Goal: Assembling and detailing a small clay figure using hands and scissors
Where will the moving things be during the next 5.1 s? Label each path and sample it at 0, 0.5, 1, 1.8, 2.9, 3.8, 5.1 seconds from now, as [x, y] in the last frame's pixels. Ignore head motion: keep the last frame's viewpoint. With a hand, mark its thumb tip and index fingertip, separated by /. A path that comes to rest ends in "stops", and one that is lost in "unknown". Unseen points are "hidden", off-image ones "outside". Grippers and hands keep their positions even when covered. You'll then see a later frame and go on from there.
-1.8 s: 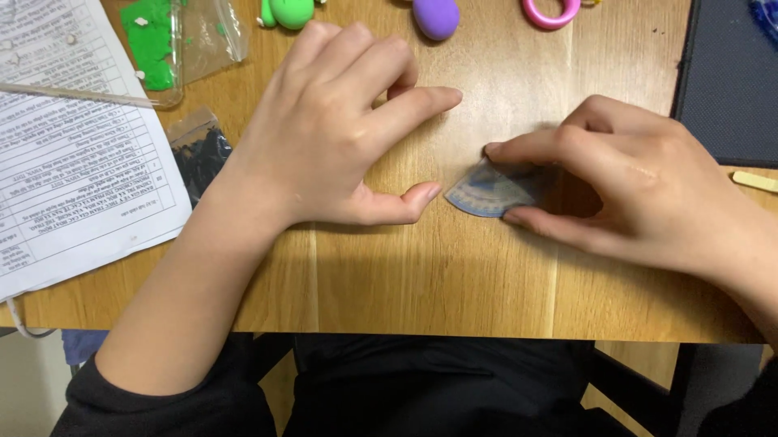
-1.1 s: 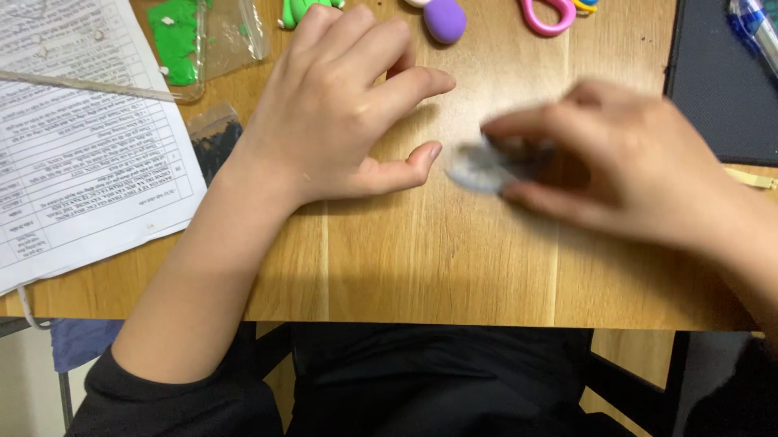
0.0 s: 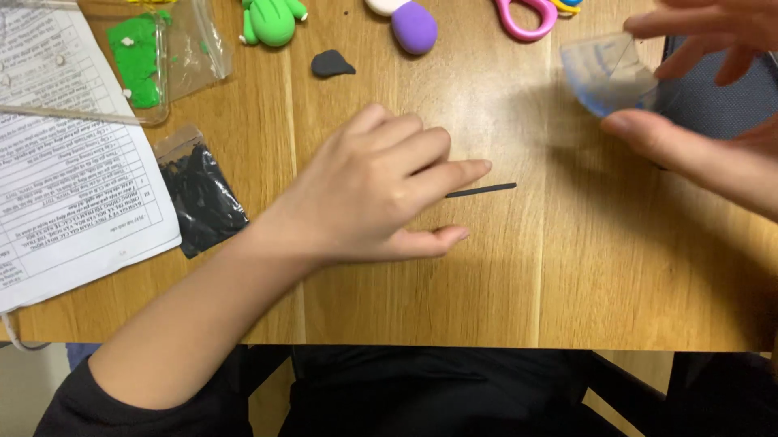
clear plastic protractor piece: [608, 75] [597, 102] [581, 86] stops
thin black clay strip: [483, 189] [488, 193] [484, 177] [480, 157] [483, 167] [453, 200] [437, 198]
clay figure in green hoodie: [272, 15] [272, 15] [272, 15] [272, 15] outside [437, 245] [437, 241]
left hand: [462, 222]/[474, 163] [477, 185]/[461, 186] [467, 168]/[454, 166] [324, 36]/outside [278, 20]/outside [458, 288]/[415, 189] [449, 273]/[409, 206]
right hand: [616, 120]/[659, 7] [589, 135]/[606, 55] [530, 190]/[521, 121] [497, 164]/[497, 151] [494, 196]/[488, 147] [482, 203]/[491, 195] [462, 197]/[464, 189]

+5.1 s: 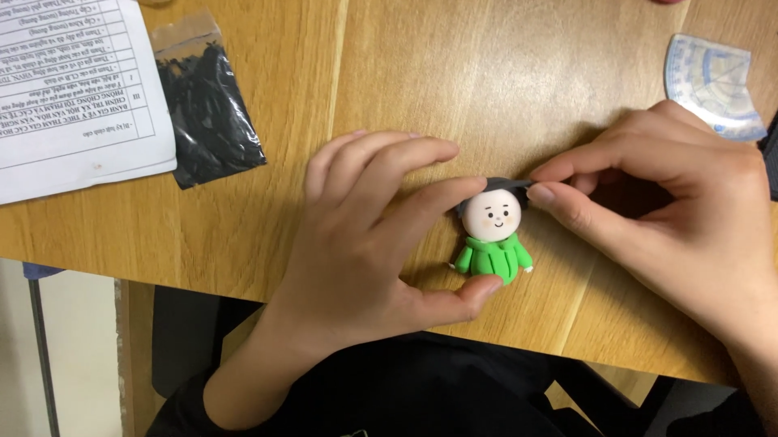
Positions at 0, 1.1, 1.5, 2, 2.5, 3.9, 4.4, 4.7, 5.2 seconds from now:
thin black clay strip: [503, 183] [500, 185] [502, 183] [501, 181] [500, 183] [508, 188] [513, 191] [518, 192] [525, 199]
left hand: [500, 275]/[475, 189] [499, 270]/[471, 193] [498, 269]/[472, 192] [497, 265]/[469, 191] [498, 265]/[469, 192] [504, 272]/[488, 181] [505, 272]/[496, 185] [506, 272]/[493, 183] [512, 280]/[514, 182]
right hand: [530, 187]/[535, 178] [524, 186]/[529, 181] [523, 178]/[531, 177] [525, 176]/[528, 174] [522, 182]/[530, 177] [529, 192]/[529, 190] [524, 194]/[527, 196] [555, 184]/[542, 181] [540, 213]/[548, 208]

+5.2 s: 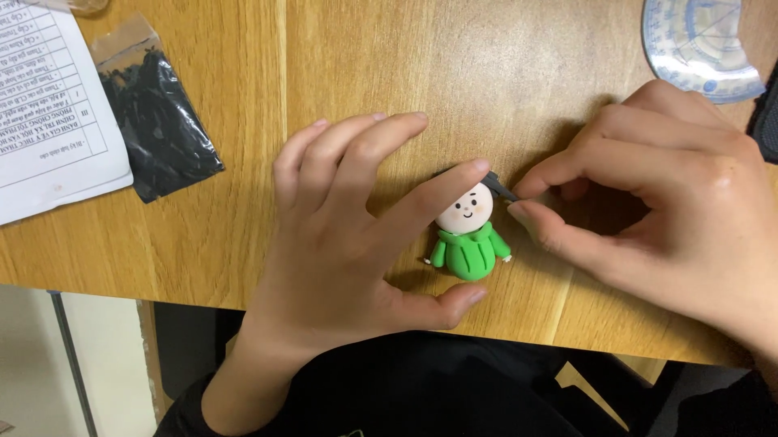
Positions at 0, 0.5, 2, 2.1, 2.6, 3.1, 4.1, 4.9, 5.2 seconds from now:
thin black clay strip: [496, 186] [496, 186] [486, 195] [497, 210] [562, 259] [542, 228] [524, 186] [377, 6] hidden
clay figure in green hoodie: [467, 228] [467, 228] [473, 246] [483, 258] [529, 281] [512, 252] [501, 255] [371, 136] hidden
left hand: [489, 274]/[477, 170] [490, 277]/[485, 170] [494, 298]/[461, 187] [497, 297]/[471, 204] [514, 281]/[522, 264] [499, 264]/[501, 221] [511, 335]/[493, 164] [391, 252]/outside unknown
right hand: [515, 200]/[523, 194] [518, 200]/[520, 182] [603, 126]/[615, 103] [609, 146]/[611, 107] [585, 298]/[577, 213] [592, 257]/[563, 200] [596, 172]/[542, 139] outside outside

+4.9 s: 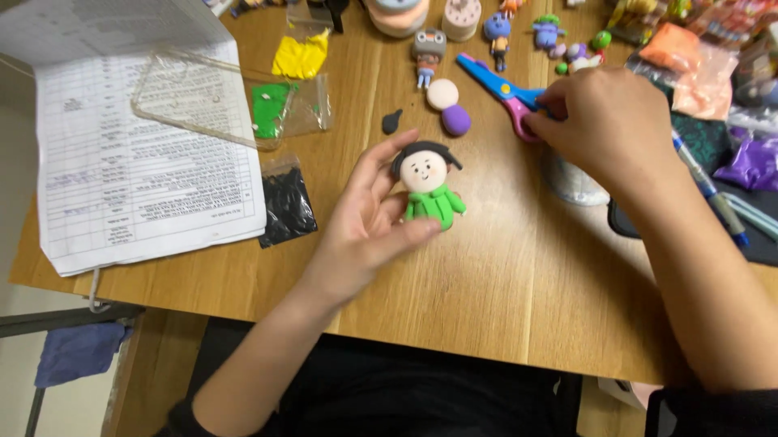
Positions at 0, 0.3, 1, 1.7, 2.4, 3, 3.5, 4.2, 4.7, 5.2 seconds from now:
thin black clay strip: [434, 147] [478, 57] [488, 108] [476, 194] stops
clay figure in green hoodie: [427, 187] [461, 106] [472, 151] [447, 200] stops
blue and pink scissors: [511, 93] [635, 47] [581, 144] [561, 142] [528, 198] [533, 196] [534, 193] [617, 134] [698, 121] outside
small purple clay bit: hidden hidden [559, 132] [523, 131] hidden hidden hidden hidden hidden hidden
left hand: [436, 224]/[417, 135] [450, 97]/[467, 44] [454, 113]/[478, 92] [491, 222]/[488, 169] [488, 184]/[499, 171] [496, 180]/[507, 177] [490, 177]/[502, 170] [453, 118]/[459, 109] [569, 149]/[539, 134] [556, 143]/[539, 124]
right hand: [530, 120]/[558, 122] [632, 106]/[653, 99] [576, 182]/[624, 138] [563, 189]/[597, 144] [551, 252]/[544, 202] [547, 254]/[545, 205] [543, 255]/[545, 204] [601, 211]/[618, 154] [632, 182]/[667, 131] outside

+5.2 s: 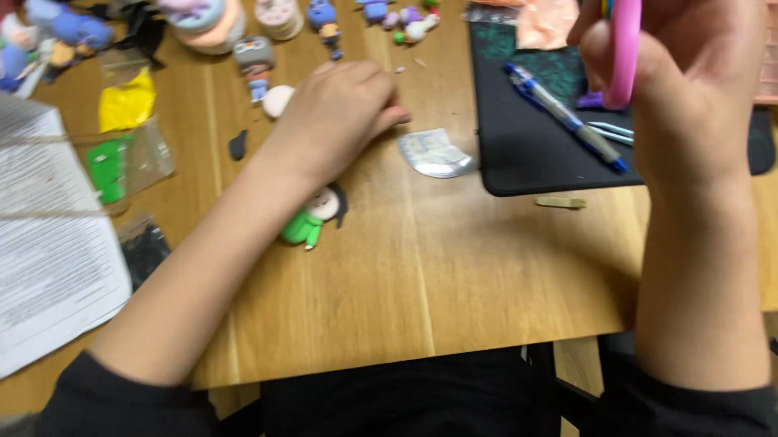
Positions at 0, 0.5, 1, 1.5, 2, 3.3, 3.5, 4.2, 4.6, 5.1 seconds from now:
thin black clay strip: [342, 200] [342, 200] [342, 200] [342, 200] [341, 188] [309, 110] [311, 115] [326, 130] [331, 130] [323, 125]
clay figure in green hoodie: [314, 215] [314, 215] [314, 215] [314, 215] [316, 211] [310, 167] [316, 172] [321, 179] stops
blue and pink scissors: [621, 42] [599, 24] [376, 145] [450, 78] [420, 125] [430, 140] [425, 141] [424, 147] [438, 148] [430, 141]
left hand: [407, 120]/[382, 106] [374, 116]/[381, 107] [362, 126]/[365, 118] [302, 153]/[277, 151] [306, 225]/[299, 191] [260, 177]/[257, 84] [270, 184]/[263, 94] [275, 194]/[280, 120] [282, 197]/[281, 127] [272, 188]/[284, 115]
right hand: [593, 38]/[614, 16] [544, 69]/[584, 5] [401, 202]/[405, 140] [467, 146]/[491, 78] [464, 173]/[472, 90] [448, 173]/[465, 116] [440, 172]/[459, 121] [439, 171]/[458, 126] [448, 169]/[468, 136] [451, 158]/[476, 122]

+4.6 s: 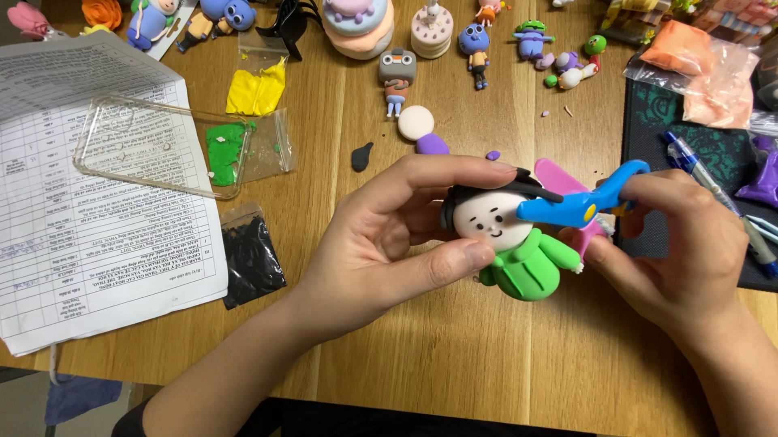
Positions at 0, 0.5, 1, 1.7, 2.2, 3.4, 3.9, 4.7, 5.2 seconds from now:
thin black clay strip: [525, 186] [512, 176] [494, 164] [483, 210] [502, 226] [510, 245] [509, 249] [509, 252] [504, 239]
clay figure in green hoodie: [508, 239] [499, 234] [489, 222] [470, 245] [486, 267] [487, 283] [490, 277] [495, 278] [491, 271]
blue and pink scissors: [588, 211] [592, 205] [629, 173] [506, 243] [523, 240] stops
left hand: [485, 258]/[498, 180] [473, 245]/[494, 165] [463, 231]/[479, 153] [460, 256]/[474, 198] [474, 266]/[495, 220] [476, 284]/[499, 239] [477, 287]/[498, 231] [479, 288]/[499, 233] [482, 279]/[500, 228]
right hand: [575, 228]/[609, 200] [589, 221]/[633, 191] [604, 207]/[654, 174] [547, 270]/[566, 234] [541, 255]/[547, 228] [532, 264]/[564, 243] [533, 281]/[537, 232] [535, 264]/[522, 228] [547, 252]/[531, 224]

